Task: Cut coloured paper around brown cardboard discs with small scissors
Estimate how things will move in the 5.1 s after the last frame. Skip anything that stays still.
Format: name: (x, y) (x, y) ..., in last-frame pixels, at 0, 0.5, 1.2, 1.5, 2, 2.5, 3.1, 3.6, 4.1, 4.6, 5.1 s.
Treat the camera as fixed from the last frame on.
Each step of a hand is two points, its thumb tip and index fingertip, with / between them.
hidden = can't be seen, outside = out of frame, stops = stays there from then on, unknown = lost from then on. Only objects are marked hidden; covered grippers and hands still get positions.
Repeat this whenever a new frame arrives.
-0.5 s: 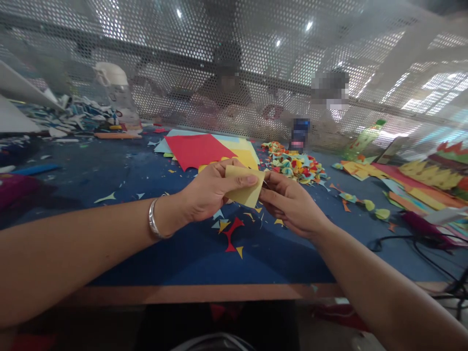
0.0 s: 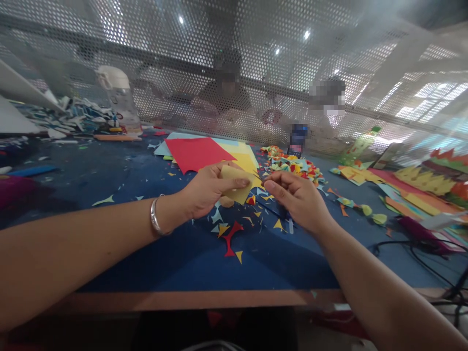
small pale yellow paper piece: (238, 184) (238, 187) (238, 188) (238, 188) (238, 190) (240, 191) (241, 195) (242, 196) (243, 199) stops
left hand: (253, 182)/(244, 175) (256, 186)/(243, 181) (254, 187)/(244, 183) (254, 188)/(246, 182) (255, 190)/(248, 188) (256, 186)/(250, 189) (257, 190)/(250, 192) (258, 192)/(250, 194) (262, 194)/(251, 197) (263, 196)/(250, 200) (262, 194)/(255, 198)
right hand: (263, 184)/(264, 189) (260, 187)/(263, 194) (259, 189)/(264, 196) (259, 189)/(263, 197) (259, 190)/(263, 198) (259, 190)/(262, 198) (259, 191)/(263, 198) stops

